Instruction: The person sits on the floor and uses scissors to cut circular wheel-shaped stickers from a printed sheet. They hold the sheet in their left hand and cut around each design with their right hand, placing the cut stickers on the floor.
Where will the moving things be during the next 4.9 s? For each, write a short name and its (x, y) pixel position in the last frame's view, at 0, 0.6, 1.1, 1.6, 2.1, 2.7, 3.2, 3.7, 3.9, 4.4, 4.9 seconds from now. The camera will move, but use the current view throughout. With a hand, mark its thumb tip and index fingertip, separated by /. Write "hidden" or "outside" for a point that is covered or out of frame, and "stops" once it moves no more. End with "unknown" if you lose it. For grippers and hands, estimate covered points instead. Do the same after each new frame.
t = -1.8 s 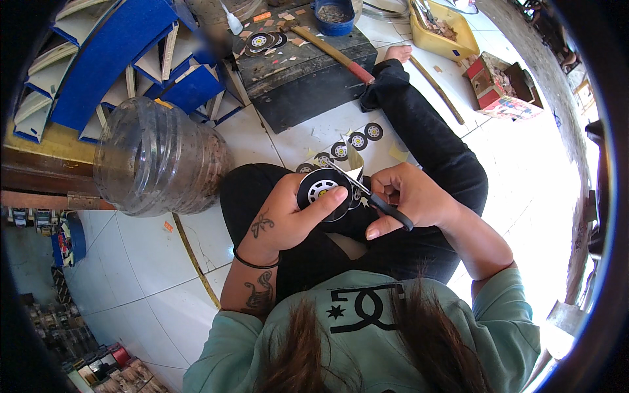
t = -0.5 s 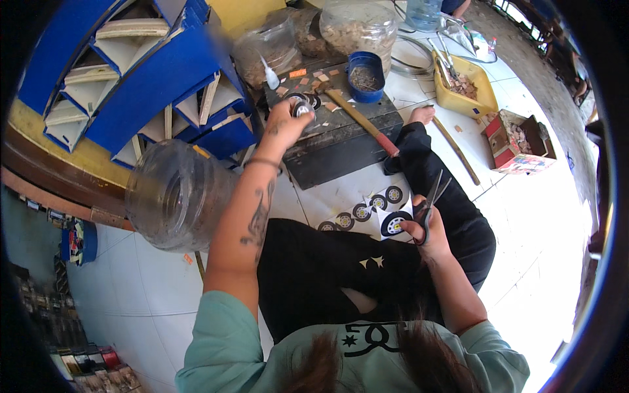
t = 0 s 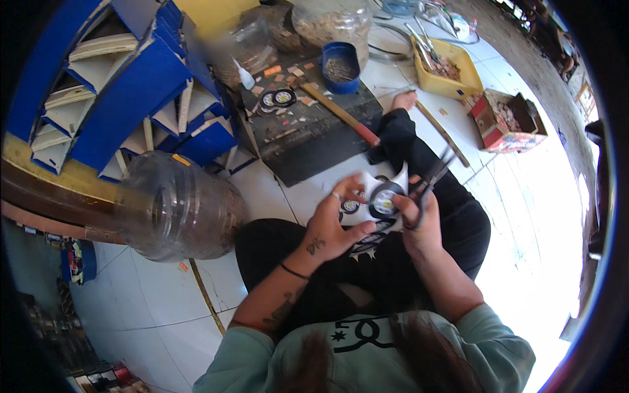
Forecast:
black-handled scissors: (425, 190) (375, 243) (371, 254) (369, 256) (369, 258) (369, 260) (367, 259) (369, 256) (370, 256) (372, 257) (374, 258)
white strip of printed wheel stickers: (368, 216) (333, 248) (335, 256) (334, 258) (334, 259) (335, 262) (334, 263) (332, 266) (331, 267) (329, 272) (327, 275)
left hand: (376, 224)/(358, 175) (337, 231)/(340, 228) (337, 237)/(339, 237) (333, 239)/(336, 238) (334, 240)/(334, 239) (336, 244)/(338, 241) (339, 248)/(337, 242) (340, 250)/(338, 244) (341, 250)/(340, 245) (341, 254)/(340, 248) (343, 257)/(342, 252)
right hand: (394, 197)/(403, 185) (360, 275)/(369, 247) (357, 289)/(368, 269) (354, 289)/(371, 269) (353, 291)/(371, 271) (350, 292)/(366, 267) (349, 291)/(366, 266) (354, 292)/(375, 267) (355, 292)/(376, 267) (360, 295)/(383, 269) (362, 295)/(386, 268)

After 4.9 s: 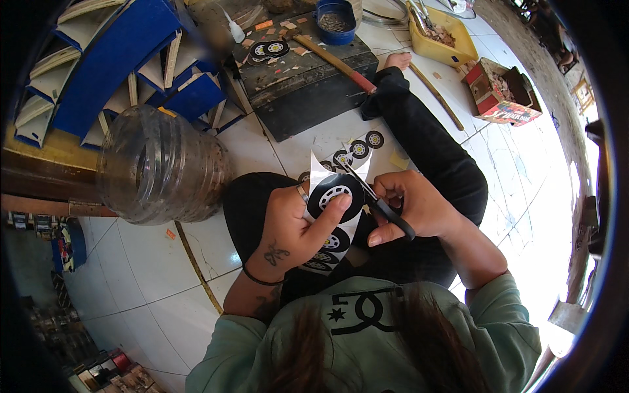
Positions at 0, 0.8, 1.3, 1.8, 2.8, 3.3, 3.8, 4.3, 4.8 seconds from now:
black-handled scissors: (378, 202) (381, 203) (394, 146) (414, 136) (371, 210) (369, 209) (369, 210) (373, 208) (378, 206)
white strip of printed wheel stickers: (329, 220) (321, 227) (324, 222) (331, 177) (283, 196) (284, 198) (286, 204) (283, 204) (283, 200)
left hand: (346, 198)/(344, 194) (340, 206)/(336, 201) (355, 209)/(341, 196) (366, 212)/(372, 190) (339, 182)/(350, 191) (339, 184)/(347, 196) (343, 184)/(350, 202) (347, 191)/(350, 203) (348, 195)/(349, 207)
right hand: (367, 244)/(391, 216) (377, 243)/(401, 213) (373, 190)/(371, 168) (378, 157)/(378, 146) (358, 249)/(368, 220) (356, 248)/(367, 218) (354, 247)/(369, 222) (359, 246)/(377, 222) (368, 247)/(388, 222)

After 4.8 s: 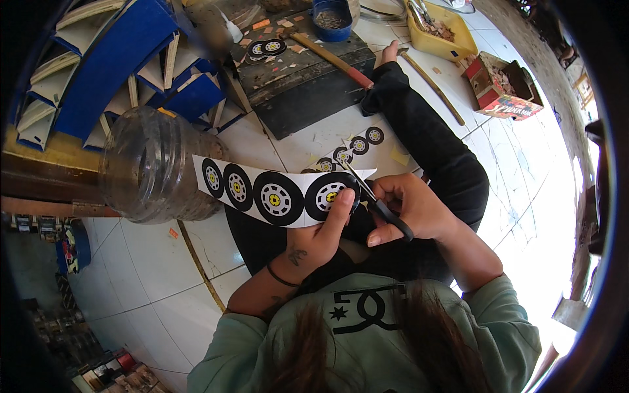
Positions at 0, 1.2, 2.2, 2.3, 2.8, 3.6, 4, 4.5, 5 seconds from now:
black-handled scissors: (375, 201) (387, 200) (391, 167) (389, 174) (365, 201) (366, 204) (368, 202) (375, 200) (378, 201)
white strip of printed wheel stickers: (279, 196) (286, 183) (317, 134) (315, 134) (315, 133) (313, 139) (318, 139) (330, 140) (336, 141)
left hand: (344, 190)/(346, 202) (351, 204)/(348, 194) (328, 164)/(341, 179) (323, 162)/(337, 177) (323, 169)/(339, 182) (328, 178)/(340, 189) (331, 180)/(340, 192) (338, 183)/(344, 193) (341, 186)/(346, 196)
right hand: (365, 243)/(386, 217) (383, 241)/(409, 211) (364, 190)/(374, 180) (364, 200)/(374, 188) (354, 237)/(366, 218) (351, 241)/(366, 220) (356, 239)/(374, 220) (366, 239)/(385, 216) (369, 240)/(391, 215)

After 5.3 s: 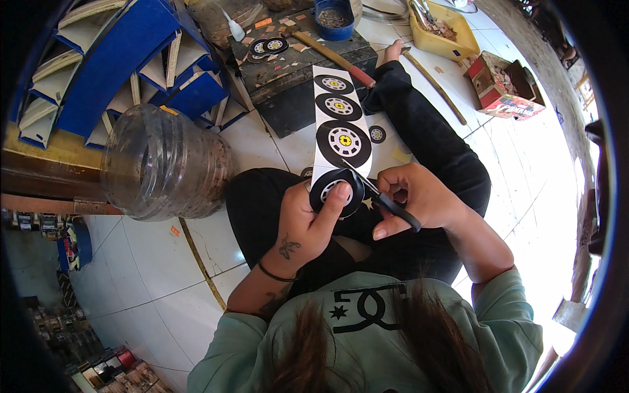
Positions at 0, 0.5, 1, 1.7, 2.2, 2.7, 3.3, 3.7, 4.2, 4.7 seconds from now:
black-handled scissors: (381, 198) (385, 196) (385, 196) (390, 198) (388, 194) (367, 199) (365, 203) (367, 201) (371, 202) (375, 202)
white strip of printed wheel stickers: (342, 139) (350, 141) (354, 147) (377, 148) (381, 143) (375, 157) (378, 159) (381, 160) (375, 163) (380, 166)
round black wheel sticker: hidden hidden hidden hidden (340, 191) (325, 184) (324, 192) (327, 194) (328, 198) (329, 201)
left hand: (345, 187)/(348, 196) (348, 189)/(347, 200) (352, 194)/(348, 204) (354, 203)/(351, 207) (335, 183)/(344, 179) (333, 172)/(334, 181) (334, 181)/(335, 188) (337, 183)/(337, 195) (341, 188)/(340, 198) (343, 192)/(344, 204)
right hand: (374, 237)/(395, 212) (381, 235)/(401, 207) (382, 236)/(401, 205) (391, 237)/(413, 203) (379, 226)/(400, 206) (355, 229)/(374, 215) (352, 235)/(372, 215) (355, 236)/(379, 216) (362, 240)/(386, 215) (369, 240)/(394, 213)

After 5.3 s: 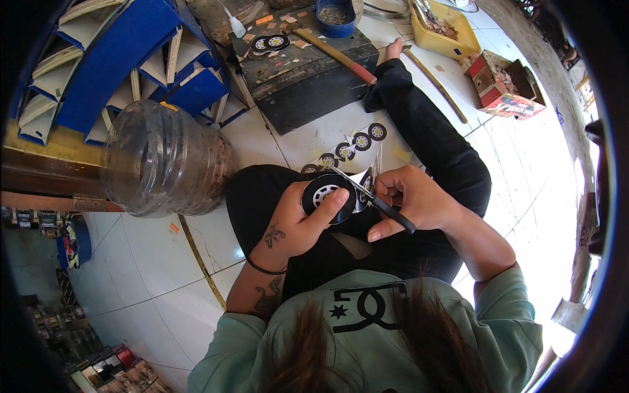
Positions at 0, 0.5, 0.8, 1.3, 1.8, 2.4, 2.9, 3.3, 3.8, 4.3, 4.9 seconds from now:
black-handled scissors: (376, 200) (376, 197) (389, 137) (406, 133) (428, 132) (401, 155) (379, 190) stops
white strip of printed wheel stickers: (369, 178) (345, 160) (344, 161) (344, 161) (348, 169) (355, 184) (349, 192) (351, 194) (351, 196) (349, 200) (343, 207)
round black wheel sticker: (328, 197) (330, 194) (302, 144) (276, 50) stops
left hand: (346, 194)/(346, 199) (344, 189)/(343, 199) (308, 135)/(308, 135) (285, 66)/(272, 48) (353, 160)/(352, 157) (357, 151)/(358, 154) (346, 155)/(348, 164) (347, 158)/(349, 165) (349, 160)/(350, 166) (351, 162)/(352, 173) (351, 166)/(349, 176)
right hand: (370, 240)/(395, 211) (371, 233)/(397, 209) (368, 160)/(379, 153) (386, 142)/(394, 139) (404, 134)/(409, 133) (379, 183)/(386, 170) (368, 224)/(378, 206) (365, 225)/(377, 206) (364, 224)/(380, 205) (366, 225)/(382, 204) (372, 227)/(391, 204)

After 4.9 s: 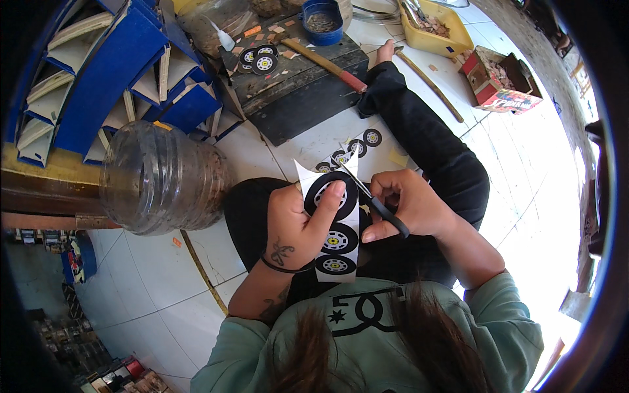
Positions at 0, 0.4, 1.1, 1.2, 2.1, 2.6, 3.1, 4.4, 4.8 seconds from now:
black-handled scissors: (374, 201) (376, 202) (379, 201) (380, 201) (380, 139) (411, 138) (364, 209) stops
white strip of printed wheel stickers: (334, 223) (334, 226) (333, 231) (333, 231) (330, 195) (300, 185) (275, 215) (272, 222) (270, 222)
left hand: (340, 183)/(339, 191) (343, 187)/(342, 195) (347, 194)/(345, 199) (346, 195)/(345, 200) (336, 178)/(314, 163) (348, 179)/(352, 178) (325, 185)/(333, 193) (329, 186)/(335, 201) (332, 193)/(334, 197)
right hand: (364, 240)/(385, 215) (368, 241)/(390, 214) (374, 241)/(395, 208) (375, 240)/(398, 206) (357, 169)/(359, 153) (378, 168)/(382, 162) (354, 246)/(363, 221) (348, 247)/(366, 224) (354, 249)/(373, 226)

